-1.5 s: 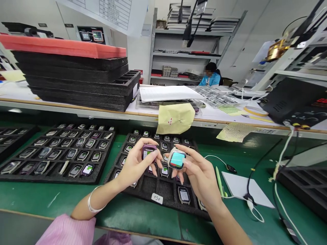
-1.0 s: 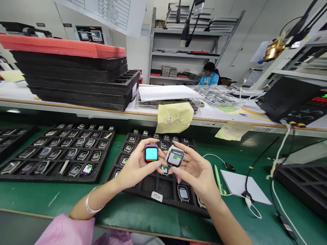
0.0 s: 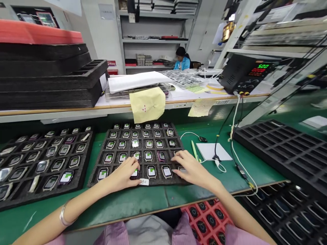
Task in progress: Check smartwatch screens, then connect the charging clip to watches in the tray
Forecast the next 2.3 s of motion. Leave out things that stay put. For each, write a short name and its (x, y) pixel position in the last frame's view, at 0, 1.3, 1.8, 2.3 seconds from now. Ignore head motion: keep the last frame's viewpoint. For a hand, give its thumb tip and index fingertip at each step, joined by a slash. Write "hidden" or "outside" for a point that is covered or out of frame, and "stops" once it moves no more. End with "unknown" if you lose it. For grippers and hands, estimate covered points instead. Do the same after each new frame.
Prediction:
purple smartwatch: (134, 173) hidden hidden (126, 169)
silver smartwatch: (167, 171) hidden hidden (128, 127)
silver smartwatch: (182, 171) hidden hidden (152, 124)

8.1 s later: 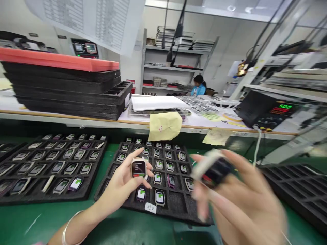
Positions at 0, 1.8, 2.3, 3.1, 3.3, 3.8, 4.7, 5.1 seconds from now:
silver smartwatch: (139, 168) (142, 172) (141, 171) (132, 164) (132, 164) (134, 165) (139, 169) (153, 177)
silver smartwatch: (214, 170) hidden hidden (170, 180) (169, 183) (165, 180) (166, 181) (173, 186)
left hand: (146, 173)/(145, 148) (152, 182)/(150, 152) (151, 176)/(151, 153) (139, 169)/(137, 144) (138, 169)/(137, 145) (141, 171)/(140, 145) (146, 178)/(145, 149) (159, 187)/(157, 159)

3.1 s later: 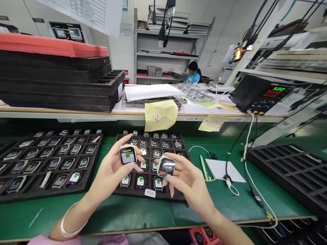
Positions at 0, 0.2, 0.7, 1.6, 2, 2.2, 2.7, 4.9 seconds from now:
purple smartwatch: (141, 181) (141, 181) (141, 181) (141, 181) (141, 181) (141, 181) (141, 181) (10, 169)
silver smartwatch: (158, 182) (158, 182) (158, 182) (158, 182) (158, 182) hidden hidden (45, 164)
silver smartwatch: (128, 154) (127, 155) (130, 156) (135, 159) (150, 166) (167, 179) (177, 188) (63, 161)
silver smartwatch: (167, 167) (166, 170) (162, 168) (163, 168) (171, 173) (183, 178) (195, 190) (79, 160)
black foam watch tray labeled 030: (150, 163) (150, 163) (150, 163) (150, 163) (150, 163) (150, 163) (150, 163) (36, 156)
left hand: (135, 159)/(132, 134) (135, 159)/(132, 135) (137, 161)/(135, 136) (143, 167)/(141, 139) (157, 175)/(153, 148) (169, 188)/(172, 169) (171, 198)/(174, 176) outside
right hand: (166, 173)/(166, 153) (167, 170)/(164, 158) (162, 174)/(160, 153) (163, 175)/(161, 153) (170, 184)/(169, 157) (183, 186)/(180, 168) (199, 191)/(193, 173) (90, 125)/(90, 128)

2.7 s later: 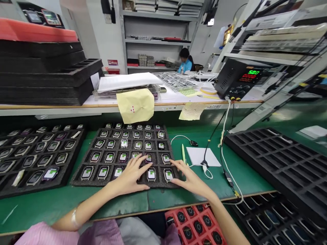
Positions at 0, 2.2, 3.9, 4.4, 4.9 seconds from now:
purple smartwatch: (118, 173) outside hidden hidden hidden
silver smartwatch: (151, 174) (38, 157) hidden hidden hidden
silver smartwatch: (169, 175) (54, 155) hidden hidden hidden
black foam watch tray labeled 030: (129, 155) outside hidden hidden hidden
left hand: (145, 183)/(150, 164) outside outside (235, 218)/(229, 211) (231, 217)/(227, 212)
right hand: (172, 175)/(169, 160) (67, 119)/(67, 123) unknown

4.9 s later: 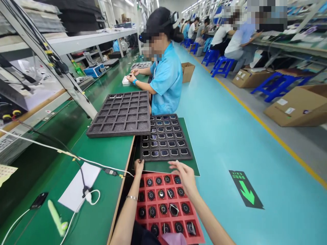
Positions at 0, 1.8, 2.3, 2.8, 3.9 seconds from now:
black foam tray of dark-screen watches: (165, 137) (206, 193) outside outside outside
silver smartwatch: hidden (149, 161) outside outside hidden
left hand: (143, 159)/(141, 158) (153, 231)/(149, 218) unknown

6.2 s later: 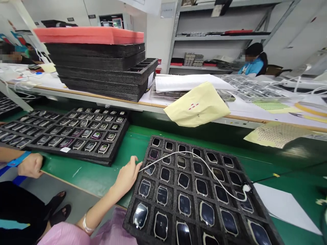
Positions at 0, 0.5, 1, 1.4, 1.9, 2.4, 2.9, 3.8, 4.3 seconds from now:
black charging clip with white cable: (137, 165) (129, 167) (137, 157) (159, 152) (157, 168) (157, 172) stops
silver smartwatch: (156, 142) (156, 142) (157, 141) (165, 148) (161, 158) stops
left hand: (140, 164)/(139, 161) (132, 170)/(131, 172) (139, 162)/(136, 157) (164, 154)/(164, 152) (166, 161)/(165, 157) (166, 162)/(164, 159) (165, 160)/(163, 160) (164, 158)/(165, 159) (163, 159)/(166, 157)

